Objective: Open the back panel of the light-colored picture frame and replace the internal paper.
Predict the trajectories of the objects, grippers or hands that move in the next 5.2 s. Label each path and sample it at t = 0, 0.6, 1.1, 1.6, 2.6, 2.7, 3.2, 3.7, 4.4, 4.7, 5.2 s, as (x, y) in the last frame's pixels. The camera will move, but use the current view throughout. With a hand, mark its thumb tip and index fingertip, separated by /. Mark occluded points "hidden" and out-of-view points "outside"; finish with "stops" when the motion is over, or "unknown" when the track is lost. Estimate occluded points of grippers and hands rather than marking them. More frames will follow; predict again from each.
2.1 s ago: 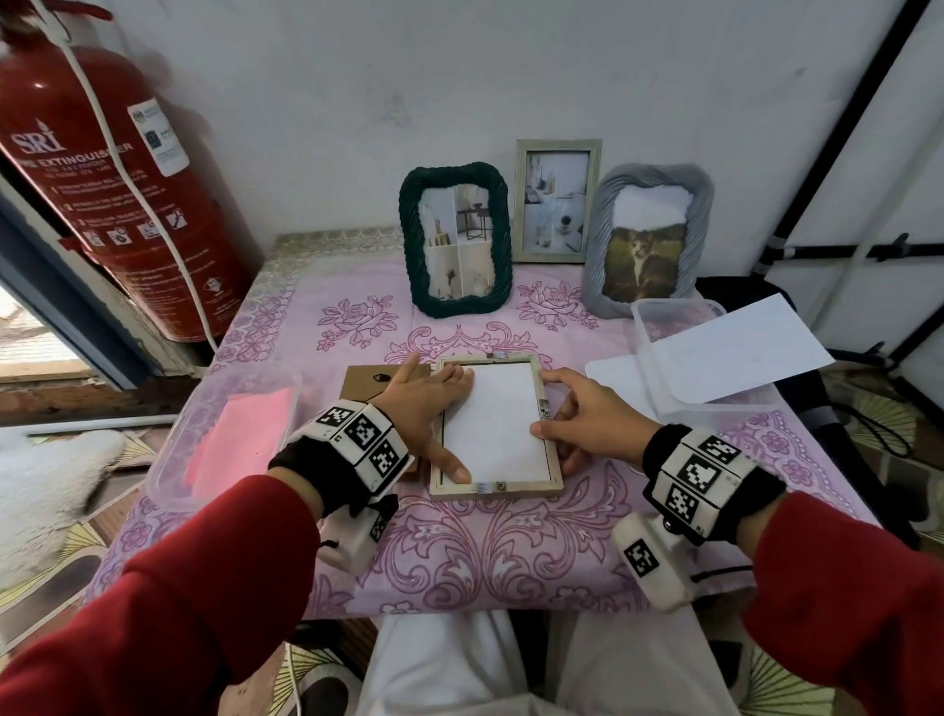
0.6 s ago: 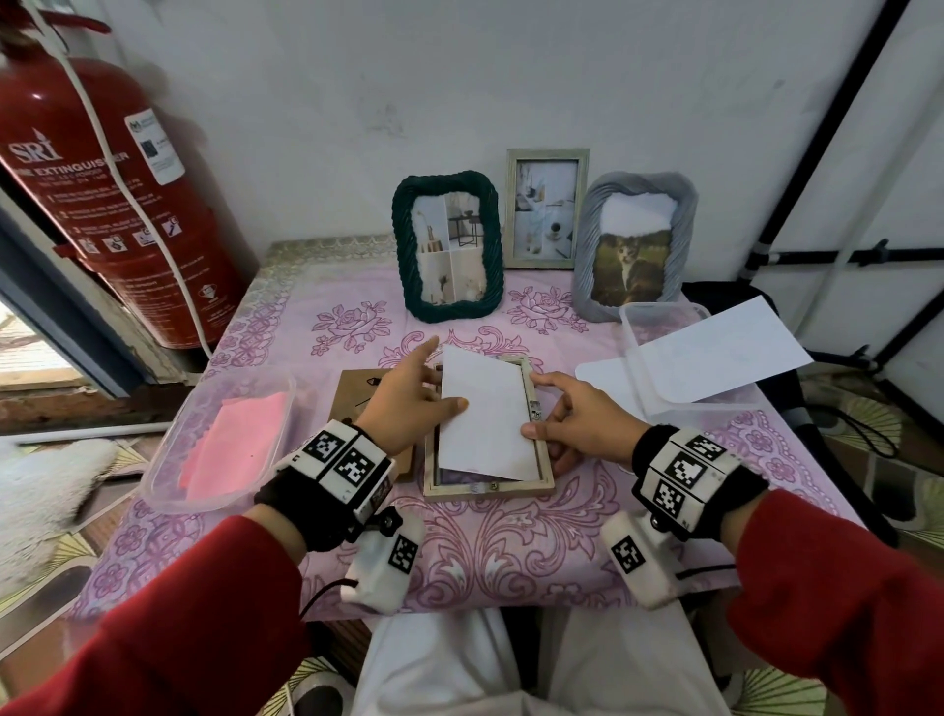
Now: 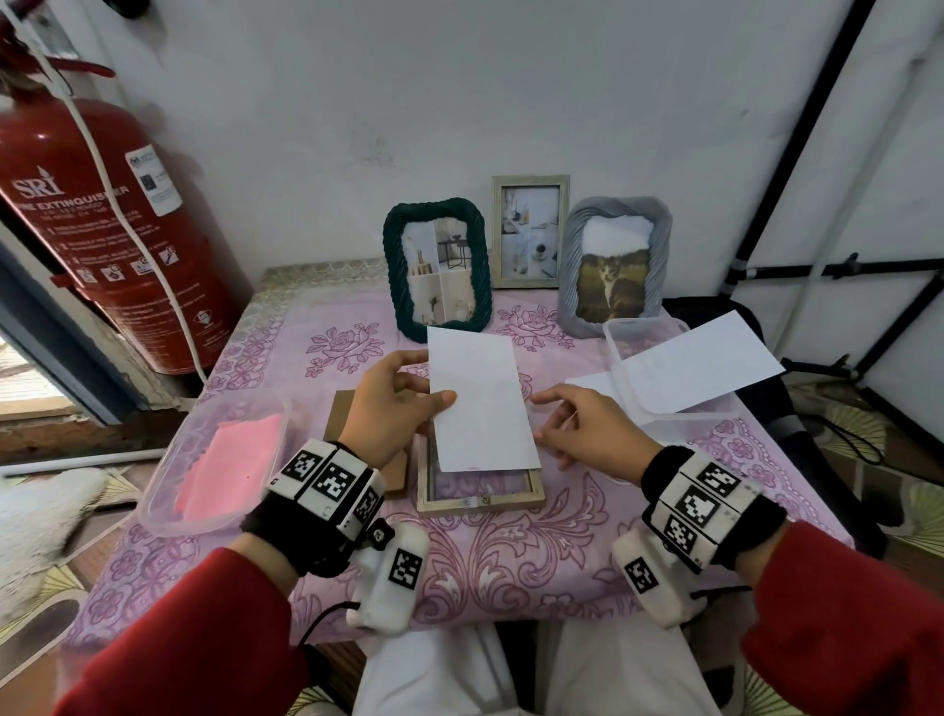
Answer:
white paper sheet: (481, 400) (563, 408) (602, 430) (596, 439) (615, 461) stops
white photo paper sheet: (698, 363) (698, 363) (698, 363) (698, 363) (699, 371) (704, 370) (723, 342) (682, 313) (516, 356) (482, 390) (477, 421)
clear plastic container: (667, 376) (657, 395) (663, 367) (663, 370) (677, 384) (677, 383) (678, 391) (669, 383) stops
left hand: (452, 391)/(437, 354) (532, 394)/(520, 366) (591, 418)/(571, 390) (593, 430)/(577, 410) (645, 384)/(620, 341) (645, 384)/(620, 342) (638, 379)/(622, 337) (631, 316)/(624, 277) (480, 354)/(468, 320) (446, 389)/(432, 317) (443, 424)/(426, 347)
right hand: (545, 426)/(534, 394) (627, 398)/(631, 373) (644, 407)/(642, 384) (635, 410)/(635, 387) (764, 359)/(780, 351) (773, 355)/(786, 347) (790, 311)/(793, 298) (758, 254)/(753, 239) (544, 350)/(575, 268) (510, 377)/(514, 301) (510, 425)/(500, 334)

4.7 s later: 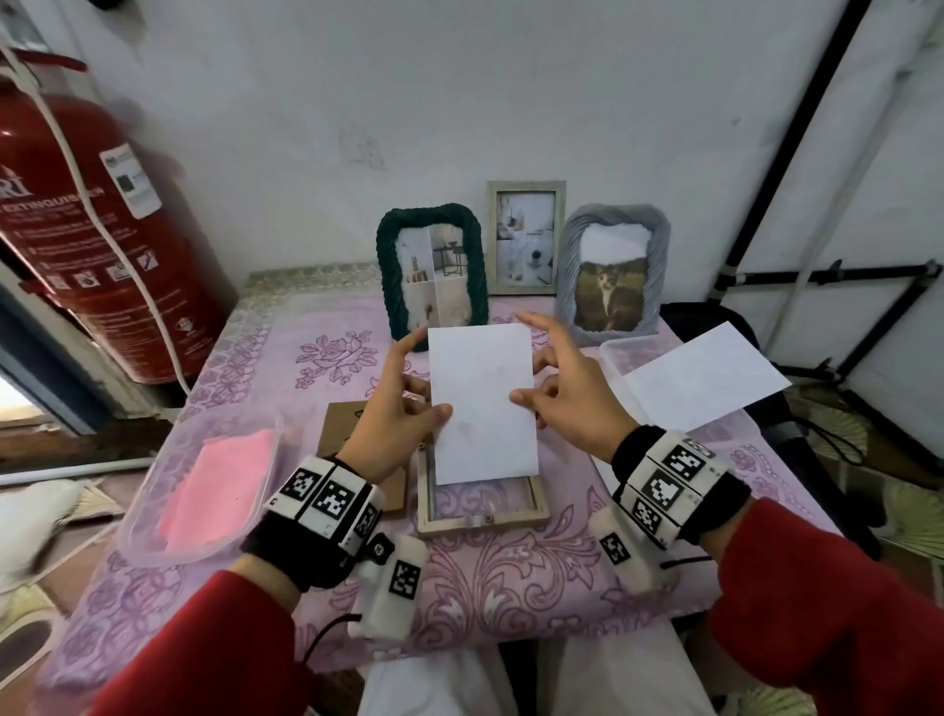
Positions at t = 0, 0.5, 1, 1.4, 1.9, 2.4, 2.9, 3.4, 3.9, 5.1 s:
light wooden picture frame: (482, 499) (482, 499) (482, 499) (482, 499) (479, 458) (480, 458) (480, 460) (478, 465) (479, 464) (488, 466)
brown backing board with stand: (345, 431) (345, 431) (345, 431) (345, 431) (345, 431) (345, 431) (345, 431) (370, 457) (376, 448) (459, 436)
white photo paper sheet: (482, 403) (472, 439) (470, 450) (474, 452) (478, 454) (478, 457) (478, 462) (496, 477) stops
left hand: (446, 403)/(432, 329) (443, 439)/(425, 359) (443, 461)/(424, 381) (444, 460)/(423, 385) (447, 468)/(427, 390) (450, 465)/(432, 392) (446, 466)/(431, 405) (388, 457)/(349, 414) (375, 439)/(335, 386) (429, 413)/(417, 388)
right hand: (513, 391)/(516, 312) (512, 440)/(502, 346) (503, 467)/(495, 369) (504, 466)/(505, 366) (503, 466)/(505, 374) (505, 463)/(497, 403) (508, 446)/(494, 402) (522, 463)/(512, 401) stops

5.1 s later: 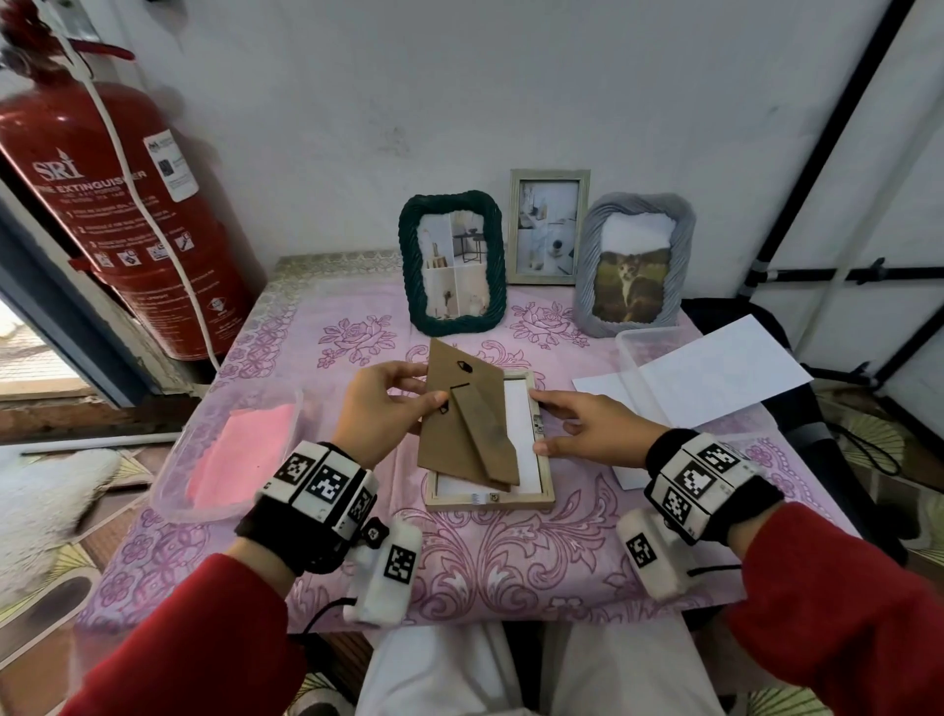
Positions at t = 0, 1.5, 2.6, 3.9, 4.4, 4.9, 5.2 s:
brown backing board with stand: (469, 416) (489, 437) stops
left hand: (442, 394)/(431, 370) (458, 435)/(438, 405) (434, 415)/(435, 403) (449, 434)/(424, 420) stops
right hand: (532, 449)/(530, 389) (529, 434)/(527, 392) (528, 415)/(533, 400) (525, 428)/(515, 403) (526, 431)/(523, 400) (536, 434)/(533, 414) (536, 434)/(534, 421)

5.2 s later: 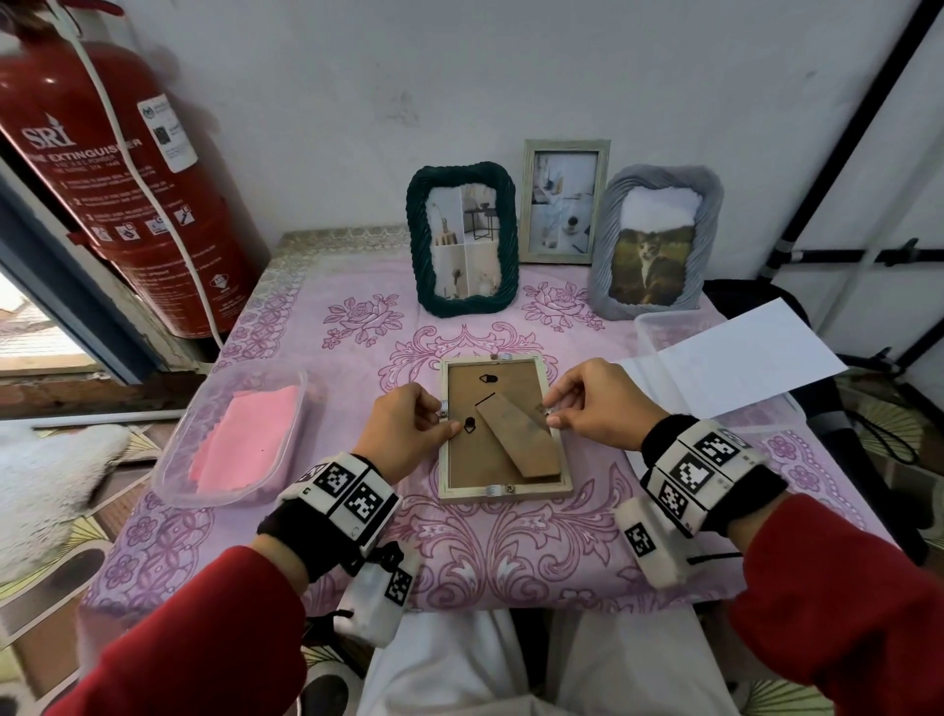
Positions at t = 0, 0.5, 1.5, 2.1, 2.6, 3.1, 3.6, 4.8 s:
left hand: (455, 420)/(435, 406) (455, 420)/(436, 407) (456, 423)/(438, 412) (448, 407)/(432, 429) (455, 409)/(447, 403) (449, 406)/(430, 420) (451, 410)/(441, 401) (436, 392)/(435, 396)
right hand: (548, 421)/(546, 407) (557, 420)/(535, 395) (539, 395)/(542, 366) (543, 395)/(540, 358) stops

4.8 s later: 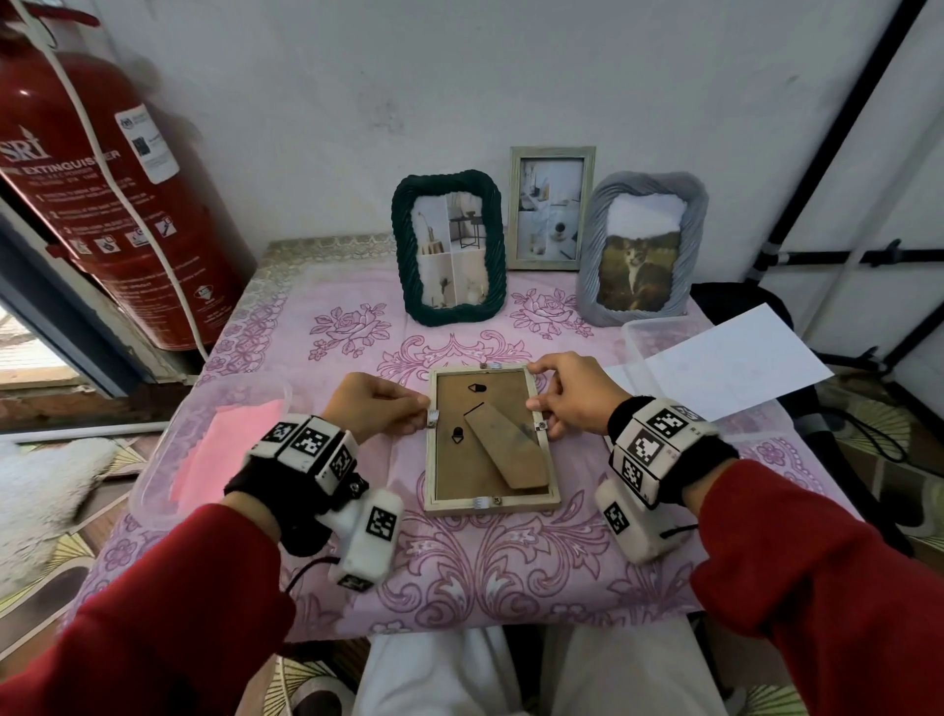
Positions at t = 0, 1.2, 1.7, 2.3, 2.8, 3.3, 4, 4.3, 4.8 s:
left hand: (423, 404)/(423, 408) (426, 409)/(427, 408) (429, 409)/(426, 408) (439, 414)/(434, 412) (440, 428)/(443, 419) (440, 428)/(443, 424) (482, 488)/(472, 472) (483, 518)/(486, 495) (481, 509)/(486, 491)
right hand: (531, 404)/(527, 365) (529, 405)/(527, 368) (531, 407)/(526, 371) (531, 405)/(527, 366) (529, 404)/(527, 364) (531, 405)/(527, 366) (509, 372)/(504, 351) (513, 369)/(497, 360) (514, 373)/(510, 383)

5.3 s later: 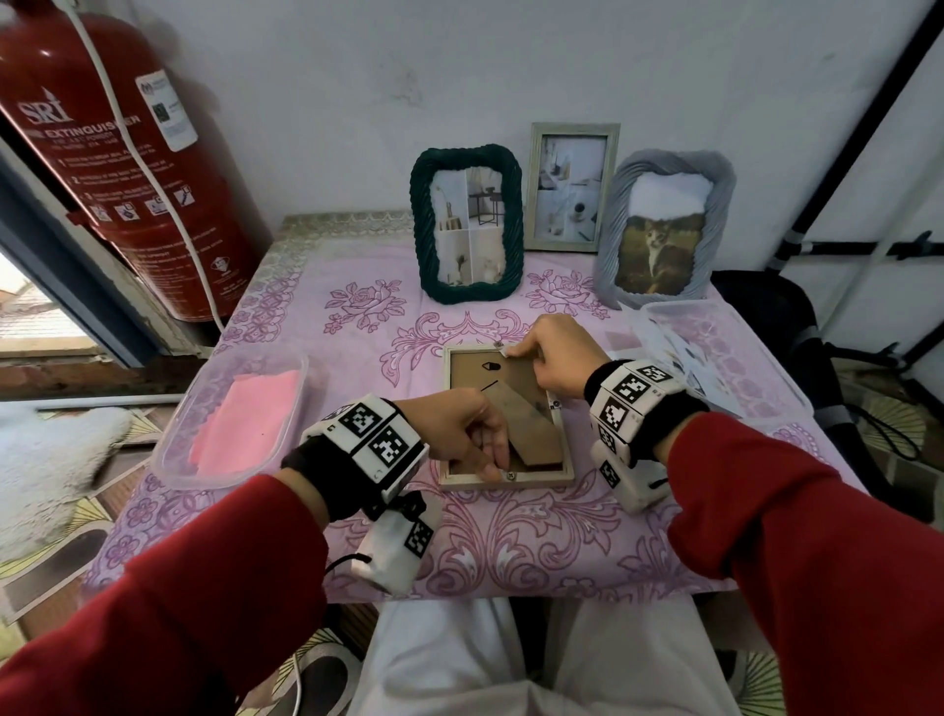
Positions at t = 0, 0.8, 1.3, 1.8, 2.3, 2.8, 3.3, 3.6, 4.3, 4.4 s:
light wooden picture frame: (506, 413) (506, 414) (506, 414) (507, 413) (507, 415) (506, 414) (507, 411) (506, 415) (499, 319) (505, 301)
brown backing board with stand: (509, 410) (509, 411) (507, 411) (507, 410) (507, 412) (506, 411) (507, 408) (506, 414) (517, 339) (514, 332)
left hand: (492, 478)/(498, 466) (494, 464)/(502, 462) (494, 492)/(481, 470) (490, 489)/(482, 468) (487, 483)/(484, 467) (487, 476)/(502, 453) (486, 442)/(479, 422) (462, 419)/(436, 403) (505, 343)/(490, 288) (515, 344)/(500, 282)
right hand: (540, 365)/(509, 353) (542, 365)/(508, 356) (538, 367)/(507, 351) (541, 365)/(508, 352) (541, 363)/(508, 349) (541, 364)/(508, 350) (545, 361)/(508, 353) (512, 386)/(497, 377) (520, 292)/(510, 281) (526, 273)/(521, 267)

